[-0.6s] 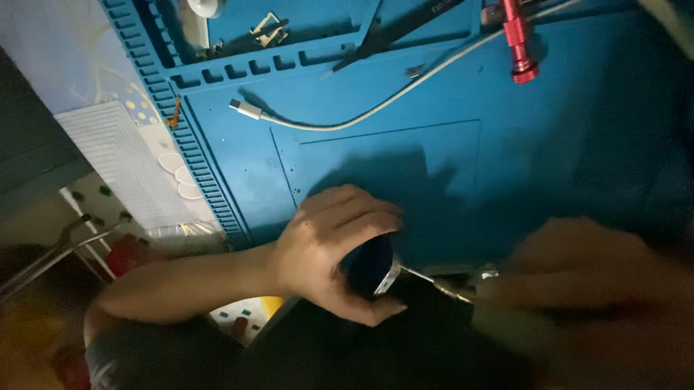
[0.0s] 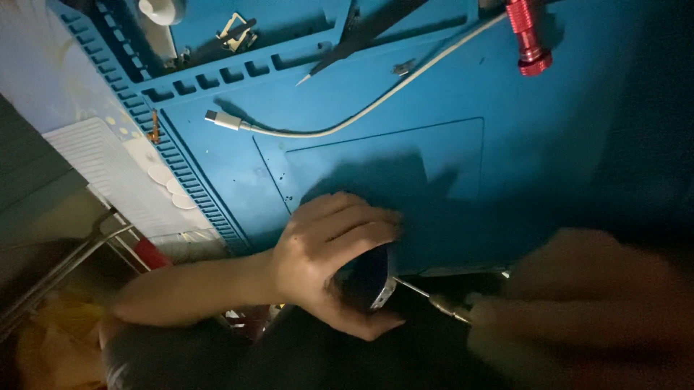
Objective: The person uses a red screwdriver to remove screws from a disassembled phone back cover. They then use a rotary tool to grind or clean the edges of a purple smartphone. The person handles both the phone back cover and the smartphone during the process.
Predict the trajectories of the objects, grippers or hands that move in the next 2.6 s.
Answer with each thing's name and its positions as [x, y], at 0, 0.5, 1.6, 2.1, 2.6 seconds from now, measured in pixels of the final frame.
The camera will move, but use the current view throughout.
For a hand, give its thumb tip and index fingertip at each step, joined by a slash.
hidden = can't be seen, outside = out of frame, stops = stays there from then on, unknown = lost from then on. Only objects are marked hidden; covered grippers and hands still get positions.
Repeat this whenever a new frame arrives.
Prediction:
right hand: [536, 379]/[464, 313] [537, 388]/[462, 327] [527, 371]/[455, 305] [534, 385]/[452, 316] [534, 380]/[458, 316]

